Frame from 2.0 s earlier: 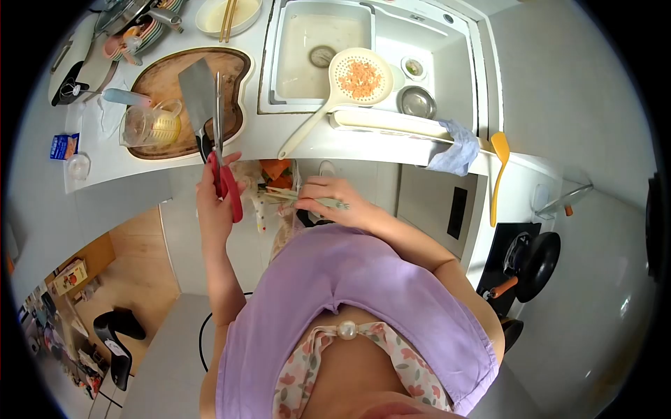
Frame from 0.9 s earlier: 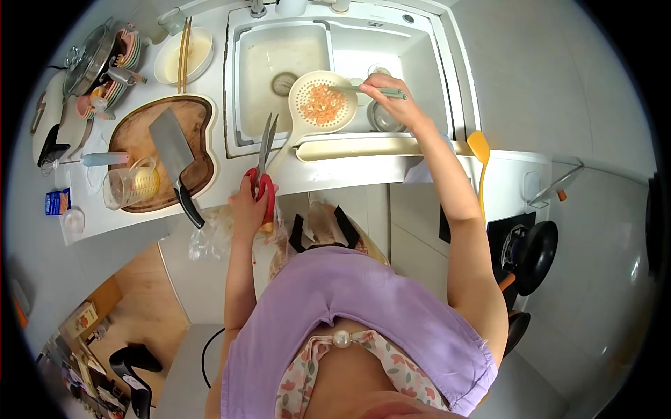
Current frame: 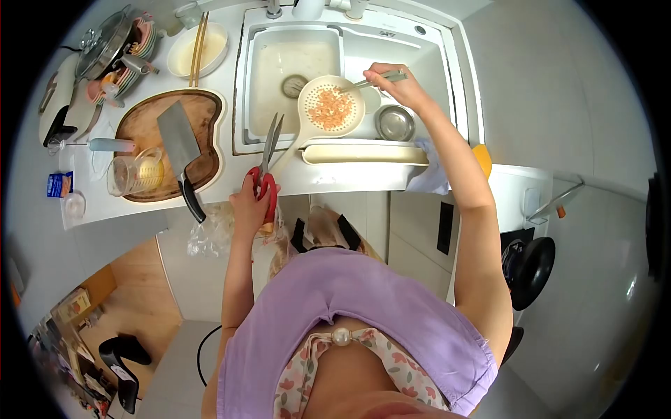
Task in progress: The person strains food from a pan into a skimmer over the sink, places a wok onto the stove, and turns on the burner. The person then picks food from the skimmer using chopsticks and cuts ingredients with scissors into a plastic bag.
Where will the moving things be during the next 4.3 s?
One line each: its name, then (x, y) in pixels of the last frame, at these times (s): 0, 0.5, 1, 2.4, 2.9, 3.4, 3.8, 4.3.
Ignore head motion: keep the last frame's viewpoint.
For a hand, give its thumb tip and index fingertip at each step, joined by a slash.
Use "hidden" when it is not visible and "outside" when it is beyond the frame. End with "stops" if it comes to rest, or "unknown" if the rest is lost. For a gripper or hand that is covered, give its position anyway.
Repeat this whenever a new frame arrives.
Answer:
pale green chopsticks: (372, 82) (378, 84) (372, 79) (381, 69) (373, 83) (364, 75) (380, 73) (383, 85)
right hand: (367, 74)/(373, 83) (373, 77)/(378, 83) (367, 68)/(373, 80) (386, 52)/(384, 67) (368, 79)/(376, 84) (357, 67)/(368, 75) (388, 54)/(386, 68) (396, 68)/(390, 80)

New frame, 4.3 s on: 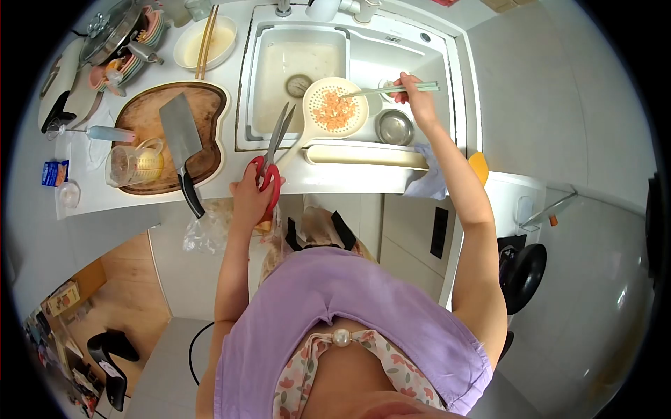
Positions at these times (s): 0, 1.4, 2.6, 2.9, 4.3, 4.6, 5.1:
red-handled kitchen scissors: (269, 156) (274, 172) (218, 266) (222, 271) (222, 268) (226, 269) (212, 269)
pale green chopsticks: (390, 90) (375, 125) (228, 245) (232, 245) (257, 234) (279, 234) (311, 244)
left hand: (280, 180)/(264, 166) (286, 198)/(269, 188) (227, 285)/(224, 277) (231, 290)/(227, 281) (237, 295)/(207, 271) (242, 297)/(211, 273) (227, 296)/(205, 272)
right hand: (404, 74)/(397, 86) (415, 106)/(393, 120) (223, 228)/(234, 238) (225, 225)/(237, 235) (261, 207)/(265, 224) (283, 214)/(282, 228) (328, 233)/(318, 240)

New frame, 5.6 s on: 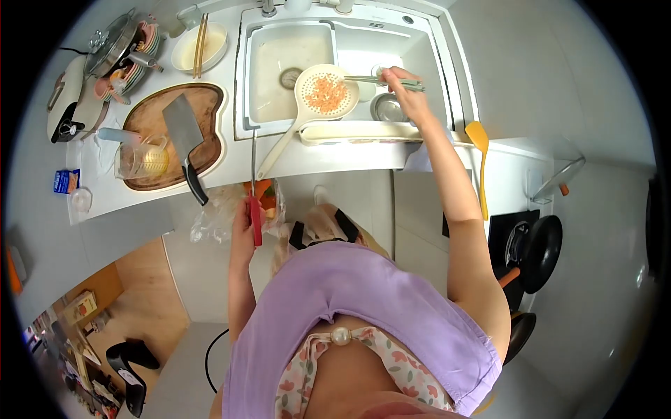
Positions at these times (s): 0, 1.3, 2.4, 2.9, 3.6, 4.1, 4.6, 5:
red-handled kitchen scissors: (254, 191) (266, 141) (268, 142) (265, 144) (261, 148) (259, 152) (263, 153) (267, 174)
pale green chopsticks: (382, 81) (372, 87) (377, 89) (372, 91) (376, 95) (368, 93) (381, 87) (358, 104)
left hand: (261, 210)/(258, 200) (271, 162)/(262, 152) (273, 162)/(262, 151) (270, 164)/(258, 154) (268, 170)/(257, 160) (267, 173)/(254, 162) (273, 177)/(257, 165) (286, 202)/(255, 182)
right hand: (386, 72)/(384, 83) (373, 78)/(375, 89) (378, 81)/(381, 91) (365, 86)/(372, 97) (381, 83)/(381, 95) (362, 90)/(369, 95) (400, 68)/(391, 83) (396, 81)/(386, 94)

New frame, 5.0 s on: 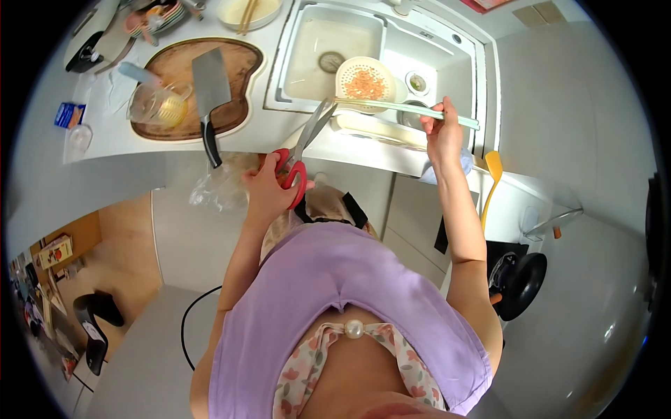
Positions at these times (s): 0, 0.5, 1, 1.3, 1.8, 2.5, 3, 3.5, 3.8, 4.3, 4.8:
red-handled kitchen scissors: (298, 152) (250, 177) (262, 169) (292, 165) (308, 176) (245, 192) (244, 197) (245, 208) (244, 220) (247, 226) (241, 227)
pale green chopsticks: (407, 109) (427, 114) (422, 115) (451, 153) (443, 201) (361, 182) (351, 195) (346, 200) (335, 206) (332, 214) (349, 218)
left hand: (311, 185)/(282, 156) (264, 208)/(240, 179) (267, 197)/(254, 172) (291, 189)/(289, 176) (308, 207)/(300, 177) (256, 227)/(233, 193) (243, 220)/(230, 197) (243, 231)/(231, 211) (242, 242)/(232, 224) (243, 246)/(234, 231) (249, 249)/(227, 228)
right hand: (448, 99)/(436, 108) (454, 111)/(441, 114) (448, 113)/(432, 115) (480, 169)/(462, 161) (476, 216)/(459, 214) (419, 183)/(396, 191) (405, 192)/(382, 200) (393, 189)/(373, 201) (372, 188)/(357, 205) (361, 198)/(350, 213) (391, 219)/(370, 223)

